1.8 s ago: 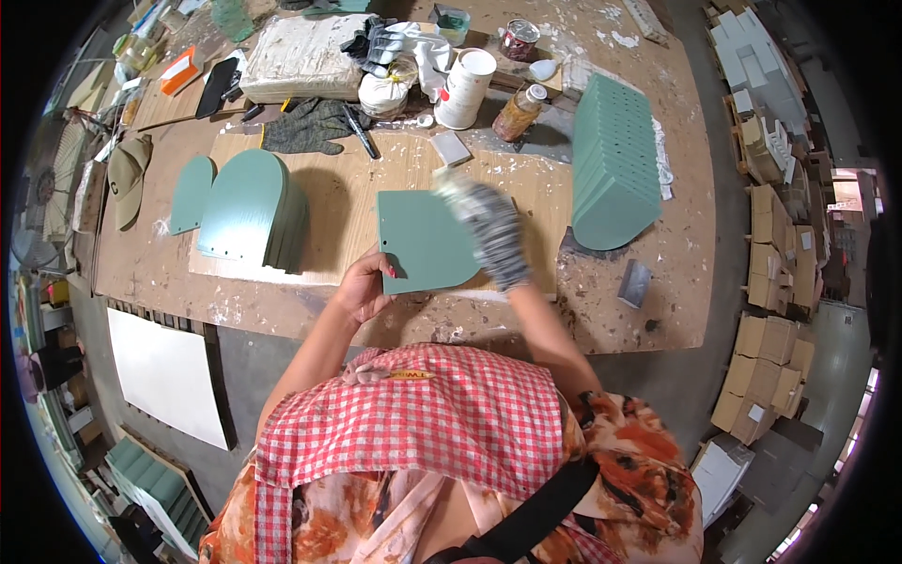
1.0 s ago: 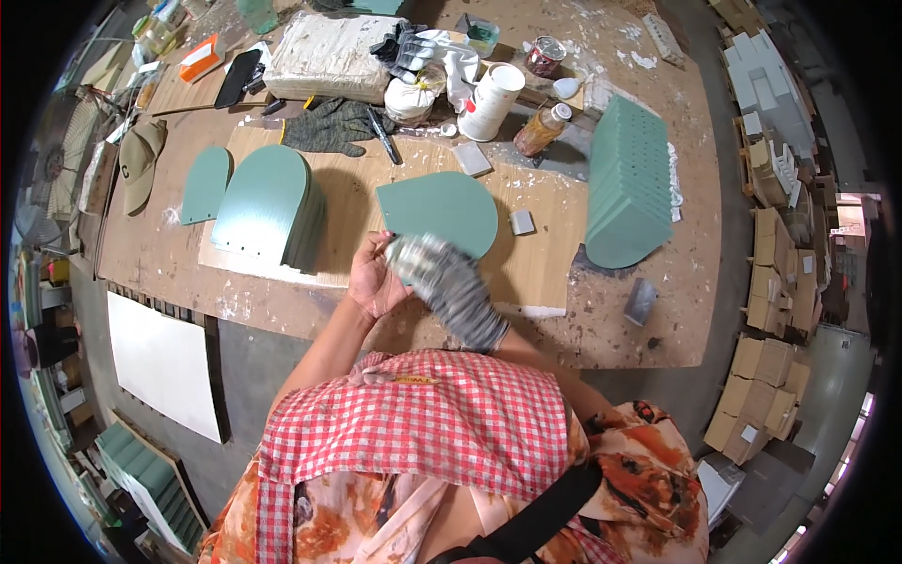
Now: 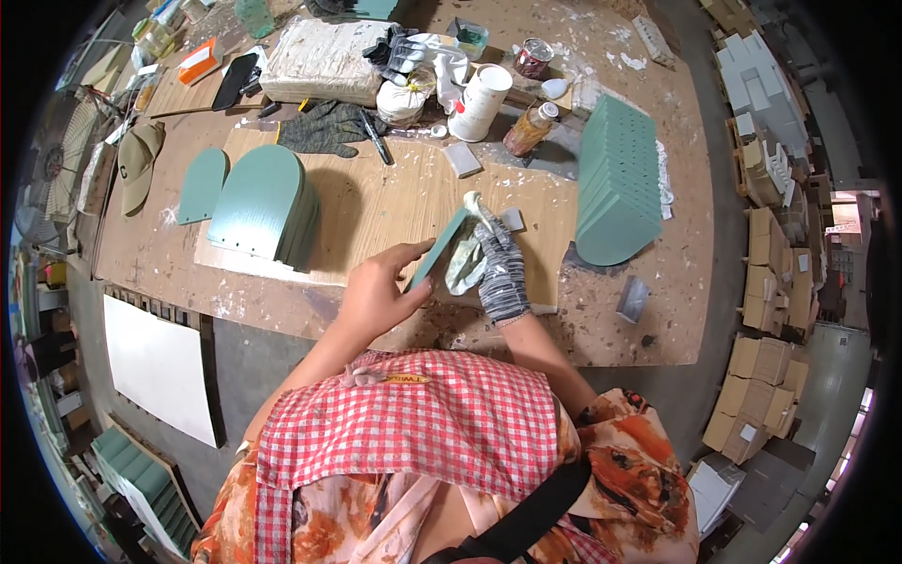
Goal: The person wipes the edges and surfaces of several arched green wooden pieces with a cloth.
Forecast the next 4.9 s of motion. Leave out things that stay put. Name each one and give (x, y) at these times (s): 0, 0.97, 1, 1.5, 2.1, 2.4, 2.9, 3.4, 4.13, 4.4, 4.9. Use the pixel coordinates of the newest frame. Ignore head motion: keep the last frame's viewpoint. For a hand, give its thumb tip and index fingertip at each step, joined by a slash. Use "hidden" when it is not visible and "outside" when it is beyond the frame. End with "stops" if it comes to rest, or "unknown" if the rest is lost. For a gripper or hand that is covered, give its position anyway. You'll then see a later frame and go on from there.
arched green wooden piece: (438, 247) (468, 213) (469, 211) (477, 207) (460, 221) (455, 217) (450, 220) (453, 224) (448, 228) (433, 218) (430, 210)
stained white wiping cloth: (468, 251) (399, 228) (397, 230) (422, 210) (569, 100) (537, 99) (529, 101) (571, 197) (633, 203) (597, 178) (538, 112)
plastic bottle of amber liquid: (530, 128) (530, 128) (530, 128) (530, 128) (530, 128) (530, 128) (521, 133) (597, 153) (631, 152) (563, 137) (522, 140)
left hand: (425, 279)/(430, 243) (416, 265)/(420, 249) (413, 266)/(416, 251) (425, 261)/(429, 239) (429, 259)/(436, 238) (426, 258)/(432, 240) (420, 257)/(426, 238) (421, 259)/(426, 238) (420, 266)/(429, 233) (411, 255)/(416, 225) (415, 257)/(416, 228)
right hand: (478, 232)/(478, 213) (430, 255)/(417, 222) (421, 263)/(407, 227) (442, 246)/(435, 210) (583, 114)/(586, 95) (529, 106)/(530, 91) (526, 108)/(530, 98) (584, 181)/(578, 180) (654, 181)/(642, 165) (621, 147)/(617, 142) (536, 116)/(537, 105)

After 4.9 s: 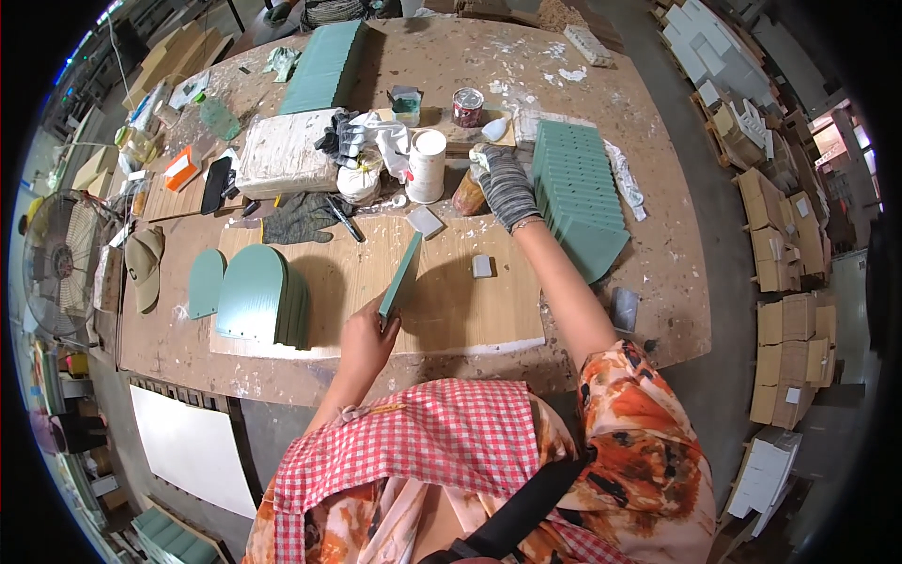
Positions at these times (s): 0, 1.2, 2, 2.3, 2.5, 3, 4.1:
arched green wooden piece: (400, 276) (396, 254) (396, 284) (396, 296) (400, 263) (393, 290) (385, 302)
stained white wiping cloth: (481, 161) (349, 294) (364, 294) (375, 257) (337, 305) (418, 236) (403, 262)
left hand: (395, 320)/(392, 295) (380, 314)/(378, 302) (398, 326)/(390, 309) (400, 327)/(394, 319) (387, 327)/(387, 318) (379, 325)/(363, 327) (378, 332)/(370, 322)
right hand: (479, 165)/(479, 154) (364, 322)/(345, 292) (380, 301)/(367, 282) (397, 289)/(388, 254) (359, 329)/(346, 299) (430, 239)/(424, 223) (399, 277)/(400, 260)

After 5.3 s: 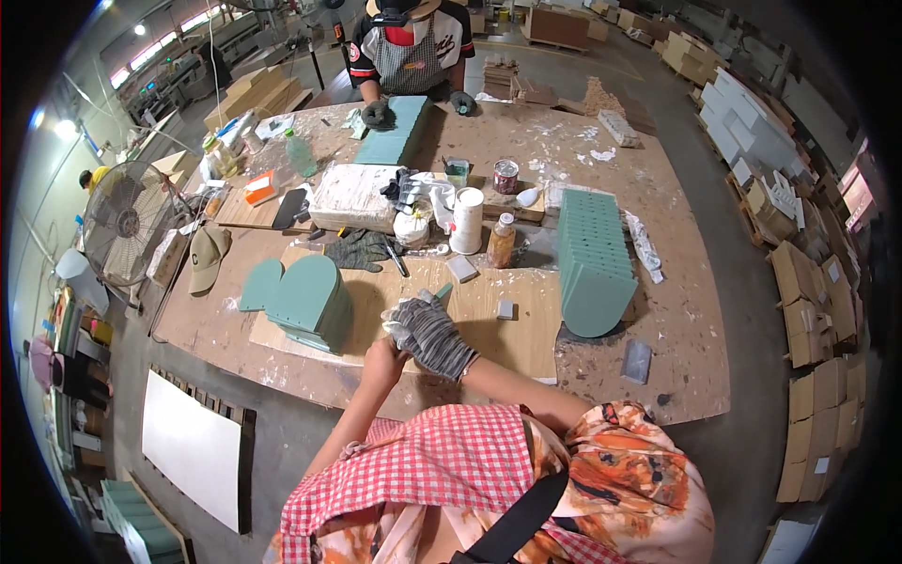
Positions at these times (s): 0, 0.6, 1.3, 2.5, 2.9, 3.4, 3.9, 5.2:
arched green wooden piece: (441, 293) (414, 322) (398, 346) (420, 337) (437, 292) (419, 323) (436, 304) (401, 298)
stained white wiping cloth: (397, 323) (471, 277) (400, 319) (407, 322) (400, 313) (471, 282) (394, 311) (418, 254)
left hand: (411, 350)/(402, 346) (403, 351)/(399, 347) (409, 361)/(399, 358) (423, 352)/(416, 349) (412, 355)/(412, 350) (409, 354)/(400, 354) (397, 365)/(396, 356) (380, 289)/(376, 285)
right hand: (398, 330)/(392, 317) (480, 276)/(477, 274) (398, 324)/(398, 322) (414, 318)/(411, 312) (405, 328)/(399, 319) (480, 279)/(477, 274) (392, 325)/(388, 315) (446, 246)/(438, 244)

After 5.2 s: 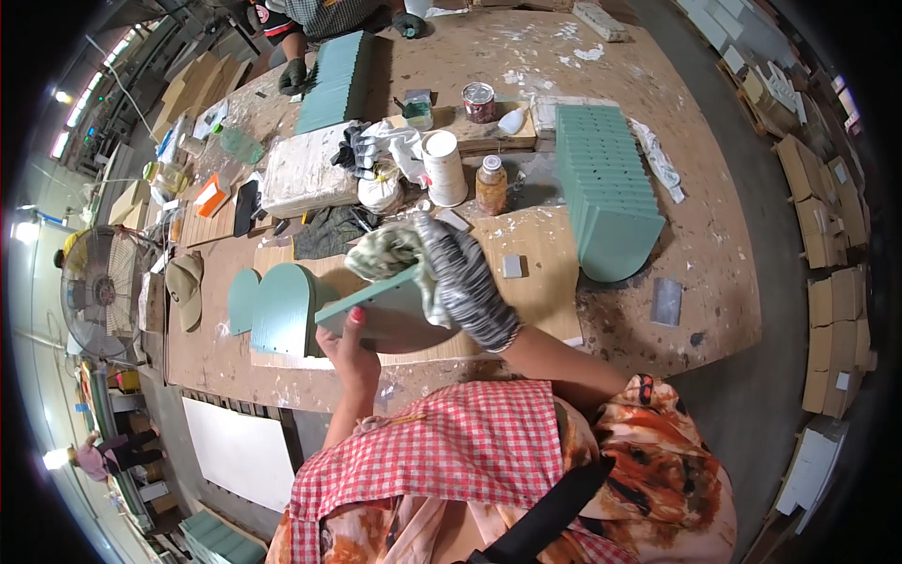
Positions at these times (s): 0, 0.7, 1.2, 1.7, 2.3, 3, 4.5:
arched green wooden piece: (383, 310) (369, 304) (387, 292) (413, 284) (384, 330) (365, 331) (321, 385)
stained white wiping cloth: (388, 255) (356, 269) (458, 229) (353, 314) (387, 285) (383, 284) (307, 340)
left hand: (354, 311)/(350, 301) (384, 306)/(370, 294) (372, 313)/(356, 310) (391, 337)/(378, 317) (383, 353)/(377, 343) (358, 346)/(344, 355) (331, 407)/(320, 400)
right hand: (420, 236)/(410, 232) (379, 282)/(365, 256) (464, 226)/(454, 218) (365, 317)/(355, 305) (390, 294)/(385, 286) (414, 267)/(397, 262) (316, 318)/(309, 314)

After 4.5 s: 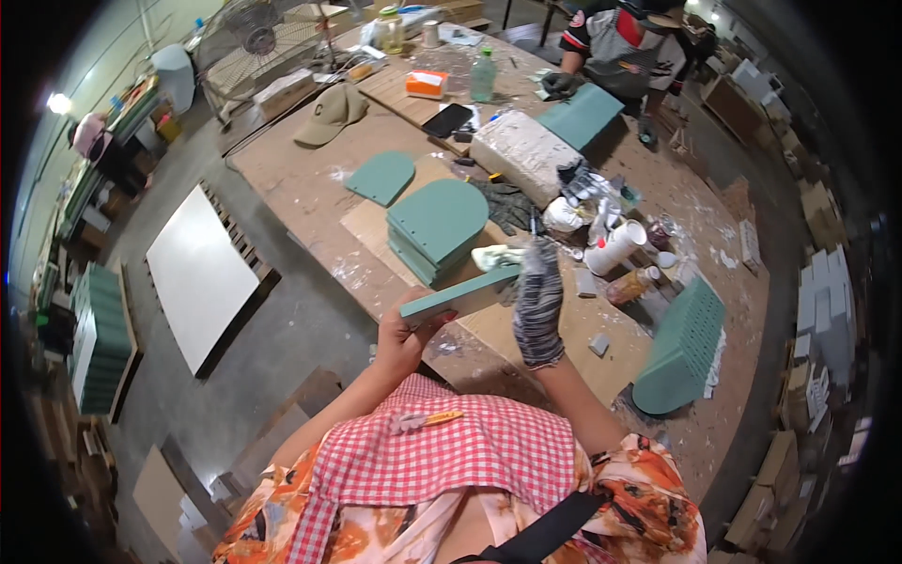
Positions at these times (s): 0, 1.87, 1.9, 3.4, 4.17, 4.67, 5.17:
arched green wooden piece: (461, 296) (524, 304) (524, 306) (520, 319) (522, 318) (523, 321) (533, 308)
stained white wiping cloth: (498, 258) (640, 289) (652, 283) (653, 283) (678, 316) (705, 321) (696, 314)
plastic bottle of amber liquid: (631, 285) (631, 285) (631, 285) (634, 297) (637, 292) (696, 271) (663, 293)
left hand: (445, 319)/(447, 305) (504, 308)/(502, 297) (502, 310)/(501, 298) (489, 329)/(497, 316) (499, 329)/(506, 310) (491, 334)/(510, 316) (501, 323)/(512, 310)
right hand: (534, 254)/(518, 244) (643, 303)/(646, 292) (660, 296)/(665, 286) (647, 283)/(658, 280) (680, 312)/(679, 302) (695, 308)/(701, 299) (694, 306)/(698, 296)

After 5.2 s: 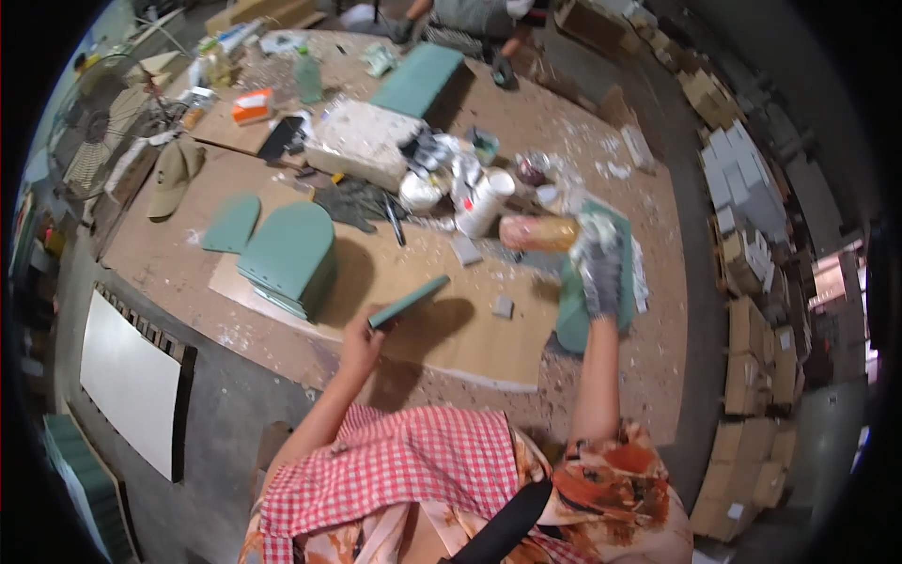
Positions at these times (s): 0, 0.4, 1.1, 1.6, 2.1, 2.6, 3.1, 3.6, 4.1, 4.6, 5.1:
arched green wooden piece: (409, 302) (411, 298) (441, 272) (413, 287) (435, 272) (428, 278) (404, 296) (418, 277) (419, 286) (420, 295) (444, 282)
stained white wiping cloth: (586, 240) (529, 212) (405, 271) (448, 250) (411, 264) (399, 273) (437, 274) (388, 270) (406, 268) (439, 268) (424, 317)
plastic bottle of amber liquid: (540, 233) (508, 233) (522, 227) stops
left hand: (383, 330)/(388, 313) (389, 321)/(395, 305) (406, 311)/(405, 301) (410, 306)/(408, 295) (396, 315)/(396, 301) (388, 321)/(388, 309) (389, 320)/(389, 307) (383, 320)/(378, 308) (393, 319)/(383, 318) (401, 323)/(398, 307) (411, 313)/(416, 294)
right hand: (581, 233)/(582, 221) (520, 214)/(530, 205) (398, 298)/(402, 275) (430, 277)/(424, 255) (407, 297)/(399, 271) (404, 303)/(396, 277) (449, 274)/(441, 257) (390, 305)/(380, 275) (411, 292)/(399, 270) (453, 278)/(442, 266) (430, 303)/(429, 287)

